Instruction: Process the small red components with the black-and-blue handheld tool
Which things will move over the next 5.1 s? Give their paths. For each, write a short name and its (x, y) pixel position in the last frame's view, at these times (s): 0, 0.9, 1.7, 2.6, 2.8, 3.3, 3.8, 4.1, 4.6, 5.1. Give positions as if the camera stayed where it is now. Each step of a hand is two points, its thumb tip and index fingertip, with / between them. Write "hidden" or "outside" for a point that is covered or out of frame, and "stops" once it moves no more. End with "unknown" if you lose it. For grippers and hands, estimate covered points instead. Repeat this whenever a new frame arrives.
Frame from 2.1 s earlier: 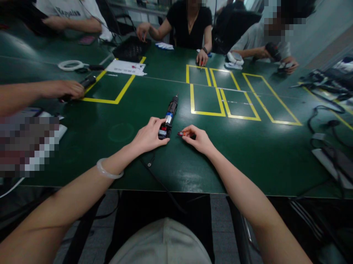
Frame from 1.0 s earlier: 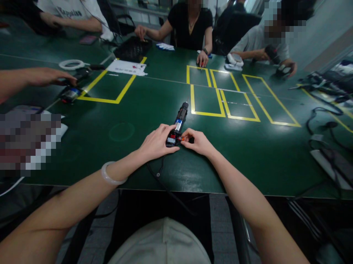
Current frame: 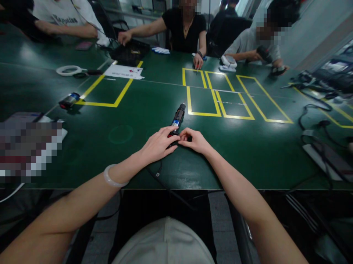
black-and-blue corded handheld tool: (176, 124) (174, 123) (172, 123) (121, 100) (111, 95) stops
small red component: hidden hidden hidden hidden hidden hidden (156, 112) (178, 140) (176, 140) (178, 136)
left hand: (176, 146)/(179, 140) (176, 138)/(177, 128) (171, 137)/(162, 129) (124, 110)/(112, 107) (113, 107)/(99, 105) (112, 109)/(104, 104) (155, 113)/(156, 112) (179, 139)/(184, 126) (178, 136)/(183, 126) (179, 136)/(178, 138)

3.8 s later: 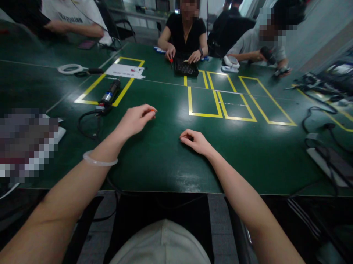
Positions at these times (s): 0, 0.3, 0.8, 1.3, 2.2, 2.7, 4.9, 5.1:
black-and-blue corded handheld tool: (109, 96) (109, 96) (109, 96) (109, 96) (109, 96) (109, 96) (131, 103) (147, 106)
small red component: (155, 112) (177, 141) (175, 142) (177, 137) stops
left hand: (154, 114)/(156, 112) (179, 140)/(184, 127) (178, 137)/(182, 127) (178, 137)/(177, 139) (178, 143)/(178, 137) (177, 143)/(176, 138) (141, 118)/(133, 109) (152, 124)/(144, 112)

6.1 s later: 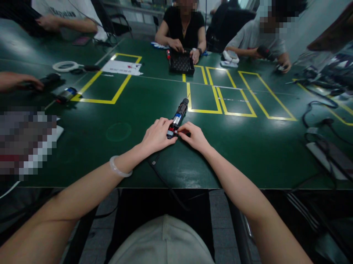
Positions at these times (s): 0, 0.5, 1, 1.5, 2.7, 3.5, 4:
black-and-blue corded handheld tool: (178, 119) (178, 118) (159, 108) (115, 94) (111, 94) stops
small red component: (176, 131) (176, 131) hidden hidden (170, 134) (174, 133) (175, 132)
left hand: (175, 137)/(173, 124) (176, 133)/(172, 120) (157, 122)/(152, 109) (117, 106)/(107, 98) (172, 132)/(175, 128) (174, 134)/(174, 131) (175, 135)/(176, 131)

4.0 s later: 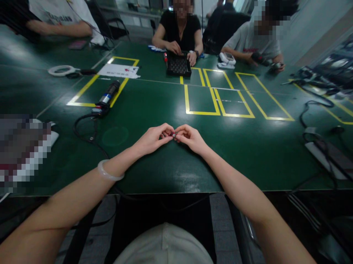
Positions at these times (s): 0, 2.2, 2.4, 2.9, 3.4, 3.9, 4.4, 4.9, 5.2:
black-and-blue corded handheld tool: (107, 98) hidden (127, 103) (168, 118) (176, 123) (176, 123) (173, 117) (115, 99) (98, 95)
right hand: (175, 138)/(176, 133) (176, 140)/(177, 136) (176, 140)/(176, 136) (178, 137)/(179, 133) (178, 139)/(179, 137) (182, 137)/(177, 137) stops

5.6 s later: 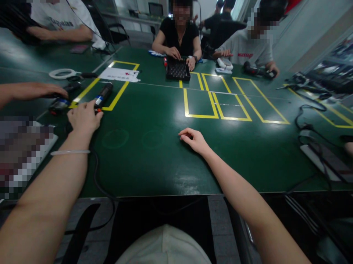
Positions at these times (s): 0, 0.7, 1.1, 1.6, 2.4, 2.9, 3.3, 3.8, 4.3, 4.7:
small red component: hidden hidden (105, 100) (169, 135) (169, 132) stops
left hand: (105, 112)/(96, 102) (104, 111)/(94, 108) (113, 104)/(110, 102) (172, 132)/(175, 124) (171, 136)/(169, 133) (171, 137)/(169, 133) (170, 137)/(168, 132) (171, 136)/(170, 133) (169, 132)/(170, 134) (169, 133)/(169, 135)
right hand: (182, 137)/(179, 136) (178, 130)/(178, 132) (180, 128)/(179, 131) (169, 137)/(169, 134) (170, 134)/(172, 131) (170, 136)/(173, 131) (170, 137)/(172, 132) (175, 134)/(171, 130) stops

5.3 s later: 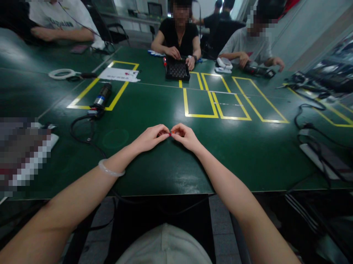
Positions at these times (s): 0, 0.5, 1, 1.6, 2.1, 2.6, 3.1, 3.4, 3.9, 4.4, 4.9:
black-and-blue corded handheld tool: (101, 100) (101, 100) (100, 98) (100, 99) (119, 103) (164, 116) (171, 120) (171, 121) (170, 121) (166, 118) (127, 103)
left hand: (170, 135)/(169, 135) (168, 134)/(168, 133) (112, 108)/(98, 99) (107, 112)/(93, 106) (126, 117)/(113, 109) (162, 133)/(157, 122) (167, 138)/(167, 124) (168, 138)/(167, 124) (169, 134)/(166, 123) (163, 132)/(162, 119) (130, 114)/(122, 105)

